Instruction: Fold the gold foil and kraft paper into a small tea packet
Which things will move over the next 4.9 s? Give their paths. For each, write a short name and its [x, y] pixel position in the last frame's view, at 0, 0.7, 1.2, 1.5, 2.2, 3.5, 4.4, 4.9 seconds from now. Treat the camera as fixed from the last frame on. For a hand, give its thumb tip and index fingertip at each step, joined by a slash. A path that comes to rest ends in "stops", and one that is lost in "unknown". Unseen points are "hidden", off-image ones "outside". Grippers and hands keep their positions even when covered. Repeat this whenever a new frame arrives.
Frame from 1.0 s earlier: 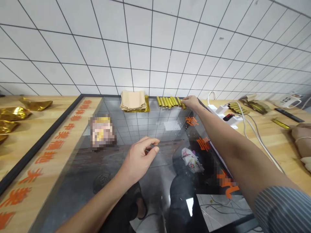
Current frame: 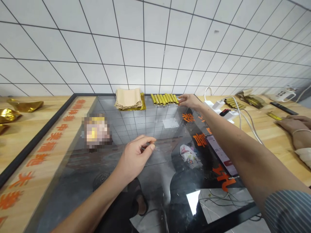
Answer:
left hand: [153, 145]/[157, 143] [154, 145]/[157, 144] [155, 145]/[158, 143] [155, 146]/[159, 143] [157, 146]/[155, 143] [155, 144]/[156, 144] [136, 105]/[134, 100] [131, 101]/[132, 104]

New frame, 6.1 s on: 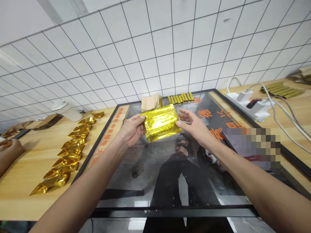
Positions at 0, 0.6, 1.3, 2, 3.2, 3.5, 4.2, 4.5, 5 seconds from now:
gold foil sheet with kraft backing: [161, 123] [166, 139] [163, 135] [163, 139] stops
left hand: [147, 116]/[146, 118] [156, 136]/[161, 135] [167, 148]/[169, 135] [171, 150]/[164, 134] [162, 140]/[164, 135] [165, 141]/[168, 140] [166, 143]/[168, 132] [165, 145]/[166, 132] [167, 151]/[161, 131]
right hand: [176, 123]/[179, 112] [179, 134]/[177, 124] [159, 150]/[160, 134] [174, 136]/[175, 127] [168, 137]/[168, 127] [168, 136]/[168, 127] [161, 137]/[161, 124] [155, 143]/[157, 130] [164, 137]/[165, 126]

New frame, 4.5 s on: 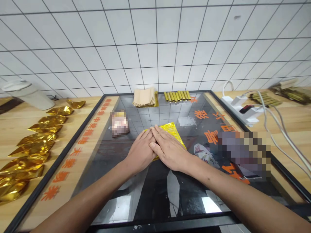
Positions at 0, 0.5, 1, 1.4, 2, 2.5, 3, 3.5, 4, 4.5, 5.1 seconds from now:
left hand: [159, 146]/[161, 132] [161, 152]/[155, 130] [162, 152]/[158, 130] [163, 155]/[156, 133] [158, 153]/[157, 131] [159, 148]/[156, 133] [157, 144]/[161, 136] [159, 148]/[158, 134] stops
right hand: [150, 144]/[152, 129] [159, 137]/[160, 125] [159, 141]/[160, 127] [169, 132]/[169, 122] [146, 149]/[149, 132] [161, 137]/[162, 125] [161, 137]/[162, 125] [168, 129]/[169, 118] [155, 142]/[155, 129] [167, 133]/[167, 121] [194, 102]/[192, 96]

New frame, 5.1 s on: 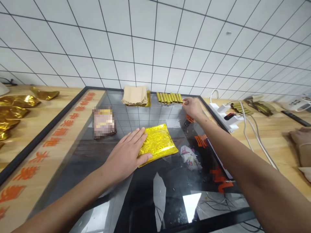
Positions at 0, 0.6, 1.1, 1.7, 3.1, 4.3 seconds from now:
small rolled gold foil tube: [181, 98] [181, 98] [181, 98] [180, 98] [179, 94] [148, 155]
left hand: [151, 153]/[147, 135] [150, 154]/[147, 135] [150, 154]/[147, 136] [150, 154]/[148, 136] [148, 141]/[146, 126] [153, 150]/[157, 145]
right hand: [186, 106]/[184, 100] [185, 104]/[183, 99] [186, 103]/[184, 99] [185, 102]/[182, 100] [182, 100]/[183, 98] [150, 136]/[153, 141]

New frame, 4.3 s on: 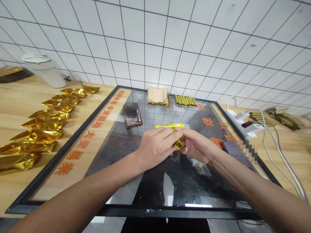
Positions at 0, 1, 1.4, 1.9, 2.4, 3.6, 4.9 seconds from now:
small rolled gold foil tube: [177, 139] [172, 130] [176, 132] [202, 113] [199, 110] [199, 106] [197, 102]
left hand: [177, 139]/[180, 136] [178, 134]/[177, 129] [180, 138]/[178, 129] [176, 135]/[173, 128] [175, 135]/[172, 130] [172, 135]/[171, 132] [170, 138]/[174, 138]
right hand: [175, 128]/[176, 133] [178, 138]/[178, 124] [181, 137]/[178, 134] [209, 113]/[205, 111] [203, 114]/[204, 108] [205, 111]/[200, 108] [175, 129]/[166, 120]

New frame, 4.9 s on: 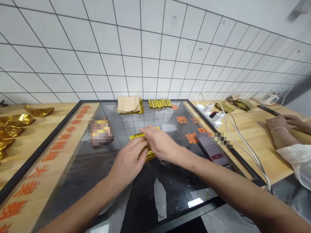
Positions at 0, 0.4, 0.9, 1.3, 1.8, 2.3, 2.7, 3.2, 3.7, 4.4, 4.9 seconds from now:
left hand: [145, 148]/[150, 146] [148, 153]/[150, 143] [143, 158]/[146, 144] [149, 164]/[152, 152] [153, 179]/[151, 161] [152, 182]/[151, 160] [150, 167]/[151, 160] [146, 147]/[149, 142] [149, 147]/[148, 137] [150, 148]/[148, 135] [150, 152]/[146, 137]
right hand: [150, 137]/[139, 130] [148, 143]/[143, 134] [147, 139]/[146, 130] [151, 139]/[150, 130] [159, 132]/[158, 123] [142, 153]/[137, 143] [151, 140]/[148, 130] [151, 139]/[148, 131] [155, 136]/[154, 127] [150, 142]/[147, 132] [154, 139]/[151, 130]

